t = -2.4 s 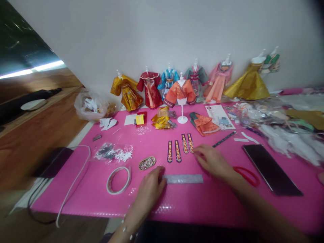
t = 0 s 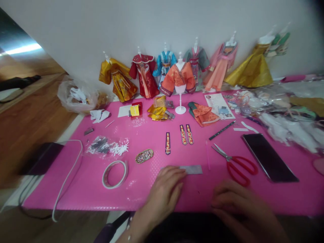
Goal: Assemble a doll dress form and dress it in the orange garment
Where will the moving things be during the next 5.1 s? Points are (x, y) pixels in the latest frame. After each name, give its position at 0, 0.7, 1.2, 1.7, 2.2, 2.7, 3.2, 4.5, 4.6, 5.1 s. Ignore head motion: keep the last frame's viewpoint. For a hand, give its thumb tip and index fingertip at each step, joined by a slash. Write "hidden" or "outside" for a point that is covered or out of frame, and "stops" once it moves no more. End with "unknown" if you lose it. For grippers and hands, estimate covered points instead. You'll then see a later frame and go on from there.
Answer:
dark patterned fabric waistband: (186, 169) (186, 169) (193, 165) (182, 164) stops
orange patterned fabric strip: hidden (211, 200) (208, 199) (204, 199) (196, 198) (191, 183) (190, 179) (189, 178) (188, 177) (191, 183)
left hand: (182, 184)/(190, 176) (184, 177)/(191, 168) (189, 178)/(193, 166) (198, 192)/(206, 193) (198, 208)/(197, 199) (193, 198)/(192, 186) (207, 221)/(204, 200) (207, 220)/(205, 200) (207, 221)/(205, 200) (187, 188)/(190, 179)
right hand: (213, 208)/(213, 214) (218, 204)/(214, 206) unknown

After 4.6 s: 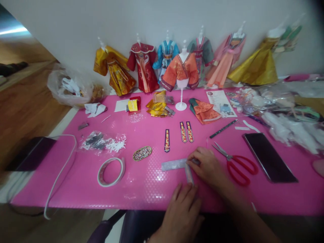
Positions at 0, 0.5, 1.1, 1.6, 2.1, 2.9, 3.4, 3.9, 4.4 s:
orange patterned fabric strip: (189, 177) (192, 184) stops
orange patterned fabric strip: (167, 140) (167, 140) (167, 140) (167, 140) (167, 140) (167, 142) (183, 175) (188, 177) (186, 195)
left hand: (206, 220)/(204, 200) (186, 187)/(190, 178) (192, 197)/(194, 187) (192, 197)/(194, 190) (190, 194)/(194, 188) (170, 133)/(168, 135) (191, 163)/(185, 162) (187, 165)/(198, 177) (191, 211)/(193, 211)
right hand: (189, 159)/(190, 162) (194, 169)/(187, 167) (190, 170)/(183, 166) (192, 171)/(185, 165) (192, 171)/(183, 166) (206, 178)/(195, 174) (199, 169)/(193, 155) (202, 174)/(200, 179) (192, 181)/(191, 186)

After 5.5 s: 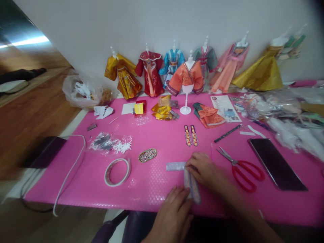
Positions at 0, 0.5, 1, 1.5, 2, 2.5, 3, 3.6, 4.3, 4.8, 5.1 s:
orange patterned fabric strip: (194, 135) (194, 135) (194, 135) (194, 135) (194, 135) (194, 135) (193, 135) (197, 157) (195, 178) (210, 205) (210, 200)
left hand: (187, 214)/(194, 200) (187, 212)/(194, 200) (189, 211)/(195, 201) (187, 190)/(191, 175) (189, 187)/(191, 173) (186, 185)/(190, 173) (184, 198)/(191, 192) (185, 189)/(195, 178) (201, 183)/(202, 192) (218, 218)/(219, 206) (202, 206)/(209, 198)
right hand: (187, 166)/(188, 170) (186, 164)/(187, 168) (186, 164)/(186, 167) (198, 172)/(190, 167) (200, 176)/(188, 166) (199, 173)/(188, 165) (193, 125)/(195, 122) (200, 155)/(203, 162) (211, 181)/(208, 184) (221, 205)/(226, 210) (208, 184)/(210, 190)

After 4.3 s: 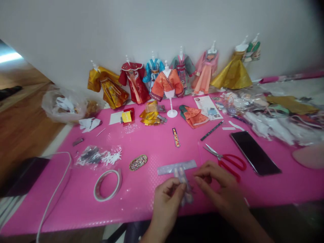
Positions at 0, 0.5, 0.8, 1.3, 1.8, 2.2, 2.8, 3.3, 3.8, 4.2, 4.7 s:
orange patterned fabric strip: (182, 179) (198, 202) (200, 198) (193, 182) (190, 181) (190, 181) (190, 180) (190, 181) (191, 185) stops
left hand: (187, 183)/(189, 191) (205, 214)/(206, 202) (193, 206)/(199, 196) (209, 223)/(208, 207) (203, 218)/(204, 205) (202, 216)/(204, 204) (202, 215)/(203, 203) (201, 213)/(201, 203) (202, 216)/(201, 202) (199, 213)/(198, 204) (179, 206)/(188, 201)
right hand: (195, 179)/(193, 182) (207, 201)/(212, 204) (196, 182)/(199, 188) (191, 170)/(190, 173) (189, 166)/(188, 168) (189, 165)/(187, 168) (188, 164)/(189, 164) (191, 166)/(187, 167) (194, 173)/(184, 169) (187, 143)/(184, 143) (171, 128)/(172, 124)

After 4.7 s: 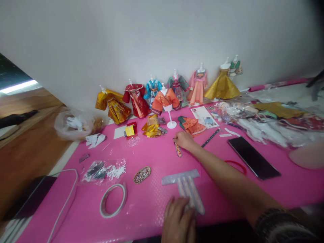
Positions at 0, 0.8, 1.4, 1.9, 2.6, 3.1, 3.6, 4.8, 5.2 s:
orange patterned fabric strip: (177, 147) (177, 193) (180, 200) (190, 219) (185, 201) (175, 202) (172, 194) (171, 192) (176, 193)
left hand: (186, 217)/(194, 211) (180, 178)/(179, 185) (187, 198)/(184, 208) (197, 214)/(202, 209) (196, 213)/(198, 218) (184, 217)/(184, 241) (183, 223)/(185, 212) (182, 225)/(186, 209) (178, 211)/(181, 197)
right hand: (172, 139)/(173, 135) (178, 177)/(181, 178) (189, 198)/(181, 189) (203, 217)/(203, 225) (198, 186)/(199, 191) (181, 185)/(182, 189) (179, 179)/(180, 184) (176, 175)/(177, 179) (184, 168)/(184, 170)

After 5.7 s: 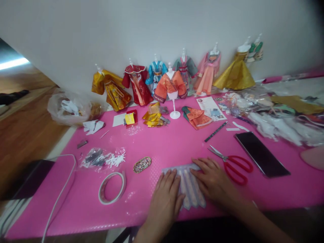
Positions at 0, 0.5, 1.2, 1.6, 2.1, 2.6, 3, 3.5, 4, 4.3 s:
dark patterned fabric waistband: (183, 169) (183, 169) (183, 169) (183, 169) (183, 169) (183, 168) (183, 169) (184, 171) (183, 171) (184, 189)
orange patterned fabric strip: (191, 190) (191, 190) (191, 190) (191, 190) (191, 190) (191, 190) (191, 190) (191, 192) (181, 158) (183, 170)
orange patterned fabric strip: (185, 191) (185, 191) (185, 191) (185, 191) (185, 191) (185, 191) (185, 191) (184, 193) (174, 160) (177, 171)
orange patterned fabric strip: (199, 193) (199, 193) (199, 193) (199, 193) (199, 193) (199, 193) (199, 193) (199, 191) (187, 157) (189, 170)
orange patterned fabric strip: (180, 182) (180, 182) (180, 182) (180, 182) (180, 182) (180, 182) (180, 182) (179, 198) (169, 164) (171, 173)
left hand: (182, 194)/(181, 178) (182, 191)/(182, 177) (187, 192)/(187, 176) (183, 193)/(184, 178) (180, 191)/(180, 177) (169, 175)/(171, 172) (164, 170)/(168, 173) (165, 172)/(169, 175) (163, 175)/(169, 173) (164, 193)/(169, 192)
right hand: (199, 177)/(190, 171) (199, 178)/(187, 169) (195, 180)/(182, 170) (199, 179)/(186, 170) (200, 176)/(190, 170) (202, 164)/(196, 163) (198, 160)/(198, 164) (201, 164)/(200, 169) (206, 169)/(198, 173) (208, 188)/(202, 192)

